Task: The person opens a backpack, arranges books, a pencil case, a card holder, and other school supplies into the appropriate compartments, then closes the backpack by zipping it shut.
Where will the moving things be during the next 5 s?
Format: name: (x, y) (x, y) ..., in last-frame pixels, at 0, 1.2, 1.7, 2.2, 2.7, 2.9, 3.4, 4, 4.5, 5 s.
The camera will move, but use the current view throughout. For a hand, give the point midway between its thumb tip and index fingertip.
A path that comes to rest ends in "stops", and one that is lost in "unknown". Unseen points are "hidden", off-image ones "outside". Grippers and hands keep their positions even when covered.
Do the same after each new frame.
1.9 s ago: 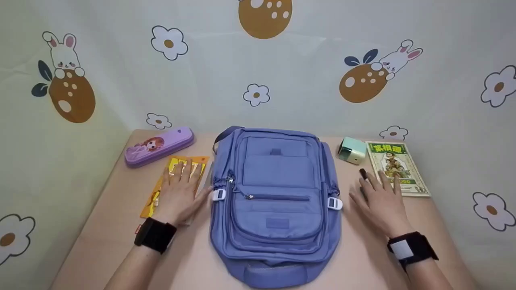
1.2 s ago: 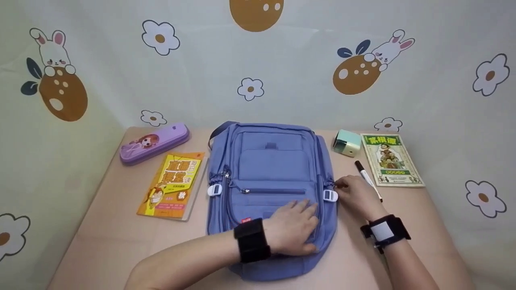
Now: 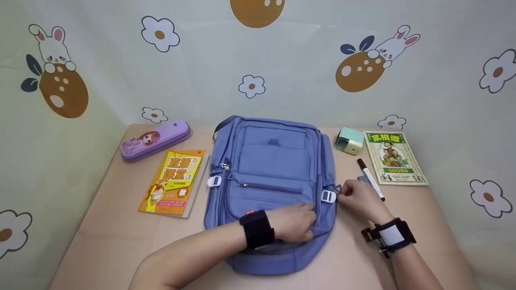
blue backpack: (271, 191) (270, 185) (269, 181) stops
left hand: (307, 230) (313, 216) (312, 212) (292, 228) (289, 225) (288, 226) (288, 228) (265, 226) (267, 224) (263, 228)
right hand: (338, 199) (332, 200) (332, 211) (333, 211) (332, 223) (327, 228) (329, 230) (325, 232) (309, 245) (294, 247)

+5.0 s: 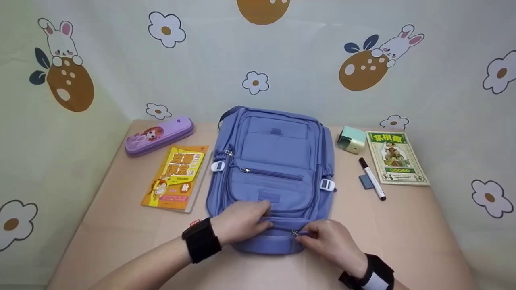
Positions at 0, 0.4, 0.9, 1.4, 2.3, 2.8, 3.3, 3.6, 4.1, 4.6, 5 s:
left hand: (265, 224) (248, 224) (251, 222) (253, 222) (255, 224) (260, 235) (239, 233) (220, 229) (222, 227) (224, 228) (216, 222)
right hand: (295, 242) (298, 242) (285, 242) (269, 244) (304, 227) (305, 228) (307, 228) (307, 228) (288, 230) (257, 227) (261, 225)

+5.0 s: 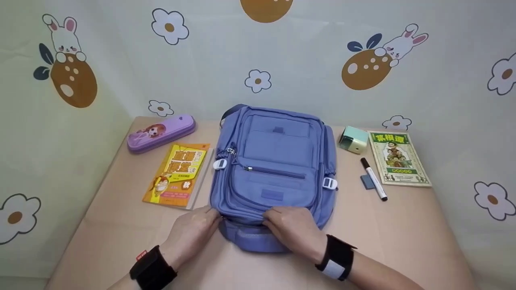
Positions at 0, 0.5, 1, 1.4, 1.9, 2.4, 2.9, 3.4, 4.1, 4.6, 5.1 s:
left hand: (216, 219) (202, 209) (202, 209) (201, 207) (203, 191) (205, 174) (206, 165) (218, 162) (227, 175) (229, 168) (227, 159)
right hand: (261, 223) (260, 225) (244, 228) (242, 223) (246, 218) (247, 218) (248, 218) (246, 214) (245, 202) (278, 207) (321, 176)

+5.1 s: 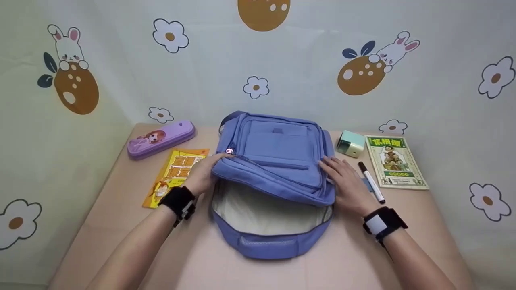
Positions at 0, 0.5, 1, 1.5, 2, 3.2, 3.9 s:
left hand: (226, 163) (232, 157) (232, 151) (229, 153) (231, 151) stops
right hand: (319, 179) (318, 170) (317, 165) (317, 162) (315, 159) (356, 152) (393, 176)

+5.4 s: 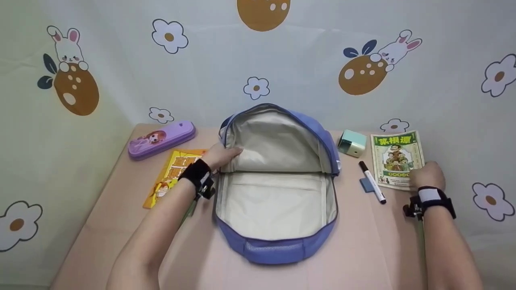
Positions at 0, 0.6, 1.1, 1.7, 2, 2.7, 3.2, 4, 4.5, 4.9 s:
green and cream book: (398, 160) (407, 145) (383, 126) (291, 197) (283, 209) (293, 193) (285, 180) (279, 175) stops
right hand: (414, 176) (427, 153) (405, 141) (313, 196) (303, 208) (309, 198) (300, 184) (294, 175) (310, 179) (352, 162)

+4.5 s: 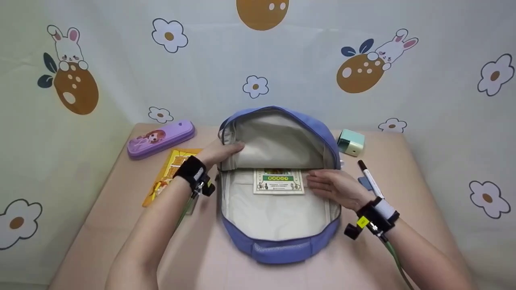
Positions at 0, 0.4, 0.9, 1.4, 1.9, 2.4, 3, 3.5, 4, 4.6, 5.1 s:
orange and yellow book: (173, 178) (173, 178) (173, 178) (173, 178) (173, 178) (173, 178) (180, 179) (181, 180) (179, 177) (164, 184) (198, 206)
left hand: (237, 143) (238, 145) (238, 145) (237, 145) (237, 152) (223, 158) (171, 186) (169, 192) (159, 188) (150, 186) (179, 195)
right hand: (309, 177) (350, 160) (319, 158) (319, 155) stops

